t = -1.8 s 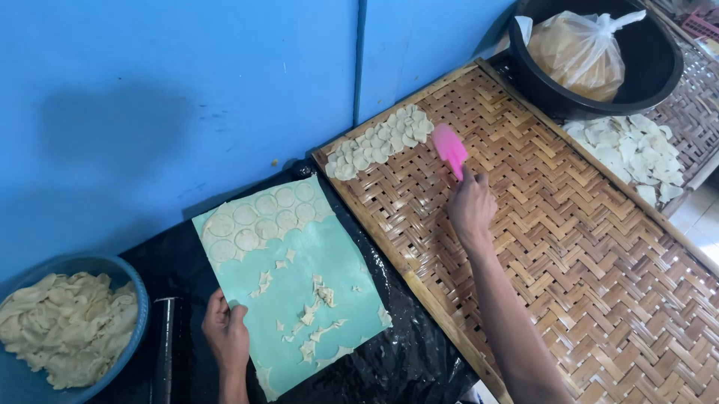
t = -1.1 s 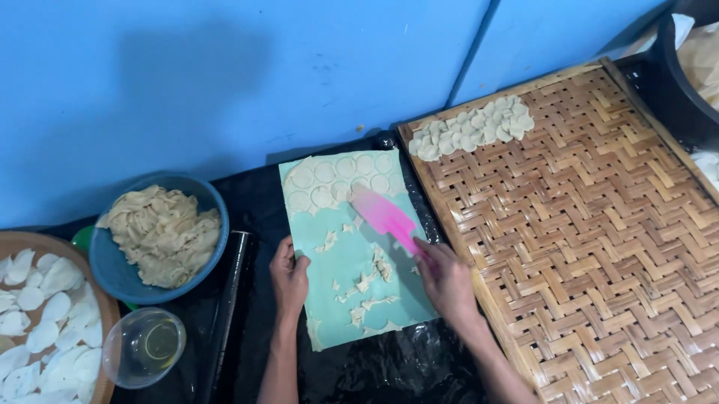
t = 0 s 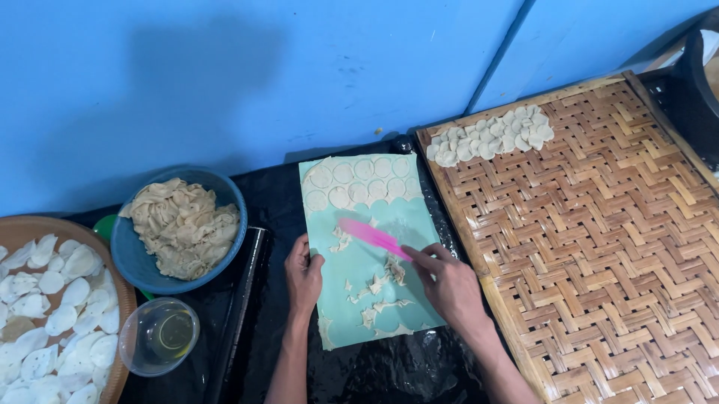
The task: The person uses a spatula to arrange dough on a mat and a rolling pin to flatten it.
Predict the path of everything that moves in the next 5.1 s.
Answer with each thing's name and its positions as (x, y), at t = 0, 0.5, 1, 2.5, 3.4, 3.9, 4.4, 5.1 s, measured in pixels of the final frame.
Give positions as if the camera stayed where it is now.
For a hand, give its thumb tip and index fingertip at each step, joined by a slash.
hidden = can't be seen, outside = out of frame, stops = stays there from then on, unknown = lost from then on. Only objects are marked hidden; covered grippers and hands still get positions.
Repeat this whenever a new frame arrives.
pink spatula: (374, 237) (362, 211) (353, 209) (346, 215) (482, 193) (479, 184) (440, 196) (379, 216)
round dough slice: (317, 200) (317, 200) (317, 200) (316, 196) (462, 170) (450, 166) stops
right hand: (415, 265)/(405, 250) (396, 254)/(391, 233) (387, 245)/(381, 227) (374, 250)/(369, 237) (498, 239)/(496, 223) (492, 224)/(497, 209) (465, 244)/(465, 227) (407, 259)/(406, 238)

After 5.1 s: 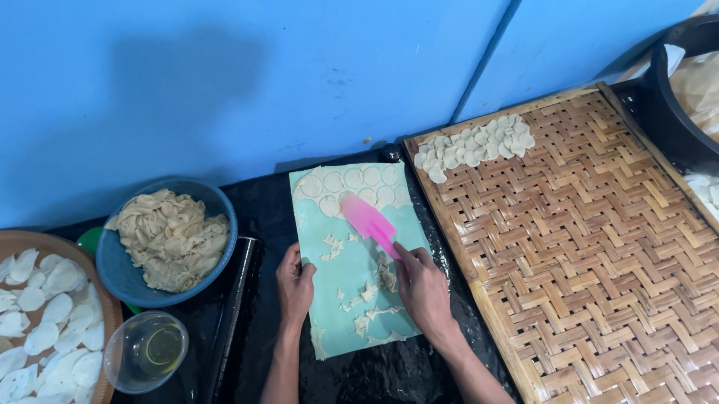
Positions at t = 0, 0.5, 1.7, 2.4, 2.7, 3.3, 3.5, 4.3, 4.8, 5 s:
pink spatula: (370, 222) (383, 233) (387, 245) (390, 242) (374, 218) (363, 209) (364, 210) (360, 221) (465, 196) (471, 194)
round dough slice: (330, 205) (330, 205) (330, 205) (330, 205) (330, 205) (330, 205) (330, 205) (324, 208) (442, 174) (449, 172)
right hand: (398, 265)/(396, 244) (417, 272)/(413, 253) (420, 281)/(419, 264) (425, 287)/(419, 263) (403, 263)/(401, 242) (394, 247)/(389, 230) (395, 247)/(390, 229) (393, 258)/(384, 242) (480, 238)/(482, 224) (482, 233)/(485, 220)

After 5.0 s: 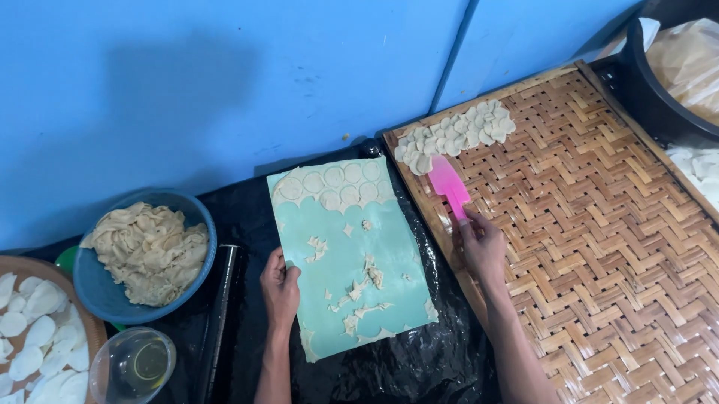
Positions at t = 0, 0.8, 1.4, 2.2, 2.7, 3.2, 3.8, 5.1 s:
pink spatula: (449, 184) (393, 206) (365, 216) (385, 225) (365, 217) (361, 207) (355, 212) (455, 180)
round dough slice: (330, 200) (330, 200) (330, 200) (330, 200) (330, 200) (330, 200) (326, 199) (434, 157)
right hand: (463, 222)/(465, 209) (422, 250)/(420, 232) (396, 254)/(391, 235) (418, 269)/(414, 251) (394, 255)/(391, 237) (388, 246)/(386, 229) (386, 248)/(384, 235) (464, 220)/(465, 207)

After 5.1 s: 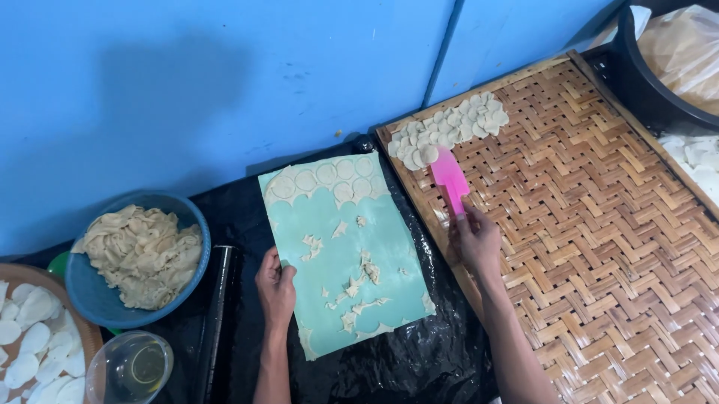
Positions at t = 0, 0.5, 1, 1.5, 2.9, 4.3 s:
pink spatula: (451, 176) (462, 166) (382, 207) (379, 224) (379, 212) (377, 199)
right hand: (460, 216)/(461, 204) (471, 216)/(475, 194) (409, 250)/(408, 231) (412, 260)/(407, 242) (411, 247)/(405, 229) (408, 234)/(402, 218)

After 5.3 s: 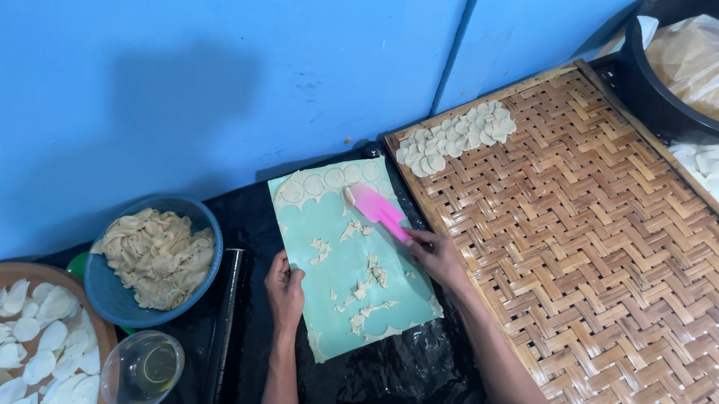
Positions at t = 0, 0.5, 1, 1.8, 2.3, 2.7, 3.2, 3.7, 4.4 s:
pink spatula: (377, 209) (430, 198) (467, 177) (424, 211) (406, 211) (404, 210) (397, 209) (397, 210) (475, 177)
round dough slice: (349, 195) (404, 175) (444, 156) stops
round dough slice: (370, 192) (370, 192) (370, 192) (370, 192) (370, 192) (370, 192) (368, 192) (370, 190) (460, 154)
right hand: (406, 244)/(403, 234) (455, 246)/(450, 231) (477, 219)/(480, 204) (448, 257)/(447, 240) (430, 255)/(430, 237) (425, 250)/(424, 232) (418, 244)/(419, 230) (427, 255)/(417, 243) (485, 220)/(486, 207)

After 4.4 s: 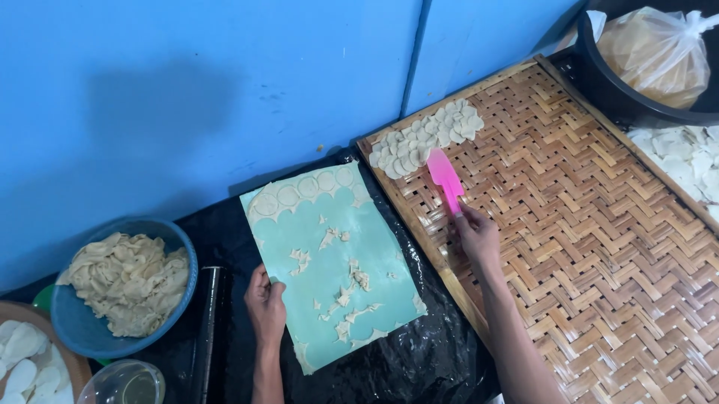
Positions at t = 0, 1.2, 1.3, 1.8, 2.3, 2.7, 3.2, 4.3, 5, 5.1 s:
pink spatula: (445, 176) (384, 207) (382, 202) (372, 200) (366, 195) (374, 200) (361, 197) (456, 175) (466, 170) (465, 170)
round dough slice: (344, 176) (344, 176) (344, 176) (344, 176) (344, 176) (344, 176) (341, 175) (443, 151) stops
right hand: (458, 217)/(458, 205) (407, 246)/(407, 230) (405, 242)/(403, 224) (392, 238)/(392, 222) (385, 238)/(383, 224) (392, 241)/(392, 226) (377, 233)/(379, 220) (464, 214)/(465, 203) (477, 216)/(480, 198) (476, 219)/(481, 198)

